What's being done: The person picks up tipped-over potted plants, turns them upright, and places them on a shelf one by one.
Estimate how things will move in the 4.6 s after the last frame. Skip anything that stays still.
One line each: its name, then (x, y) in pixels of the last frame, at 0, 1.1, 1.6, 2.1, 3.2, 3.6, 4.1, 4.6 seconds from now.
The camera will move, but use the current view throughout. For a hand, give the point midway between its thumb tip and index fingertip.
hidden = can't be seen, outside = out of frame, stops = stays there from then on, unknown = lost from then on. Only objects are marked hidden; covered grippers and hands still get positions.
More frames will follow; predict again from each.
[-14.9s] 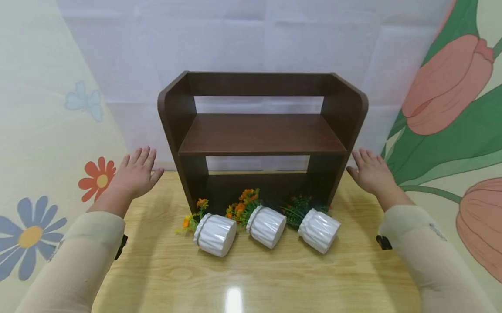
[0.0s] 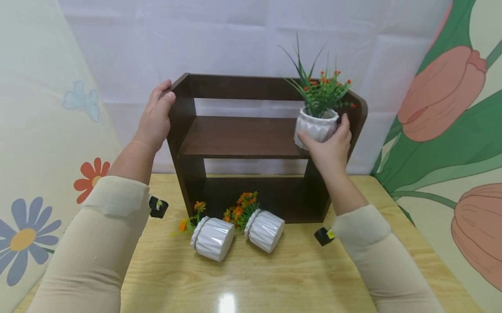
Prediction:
right hand: (314, 121) (307, 148) (290, 167) (277, 182) (256, 210) (251, 217) (246, 221) (245, 223)

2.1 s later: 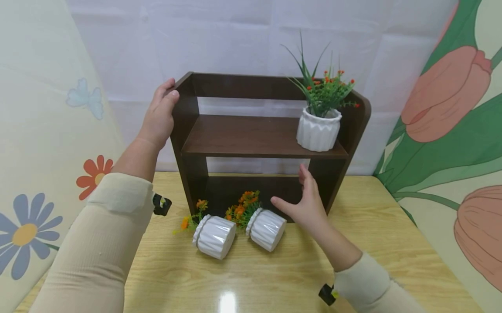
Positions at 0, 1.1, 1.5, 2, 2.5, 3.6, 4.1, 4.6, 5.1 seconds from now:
white pot with yellow and orange flowers: (262, 226) (262, 226) (262, 226) (259, 225) (258, 225) (257, 224) (260, 223) (267, 223) (274, 224)
right hand: (279, 181) (257, 209) (253, 216) (248, 219) (247, 222) (248, 224) (252, 223) (260, 223) (268, 224)

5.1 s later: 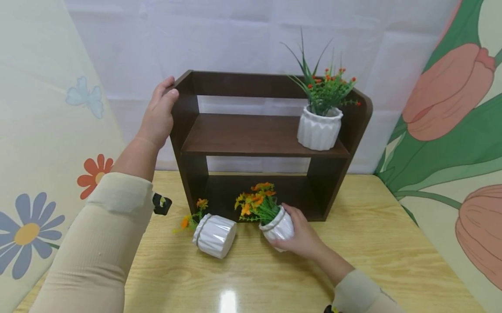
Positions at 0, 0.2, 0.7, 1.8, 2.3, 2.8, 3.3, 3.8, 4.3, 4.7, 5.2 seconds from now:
white pot with yellow and orange flowers: (275, 223) (277, 223) (281, 223) (287, 226) (288, 226) (288, 229) stops
right hand: (269, 223) (271, 223) (276, 223) (281, 226) (283, 226) (283, 228) stops

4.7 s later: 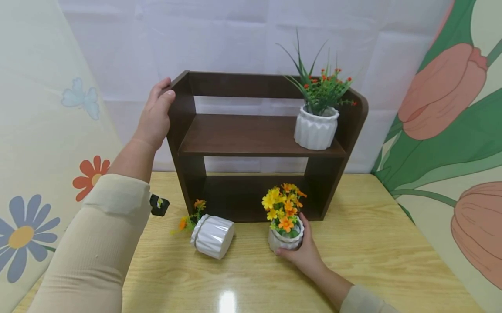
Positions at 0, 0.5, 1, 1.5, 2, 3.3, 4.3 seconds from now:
white pot with yellow and orange flowers: (285, 230) (284, 230) (281, 224) (280, 214) (274, 195) (270, 129) (267, 116)
right hand: (280, 231) (279, 230) (276, 225) (273, 214) (267, 196) (263, 128) (258, 112)

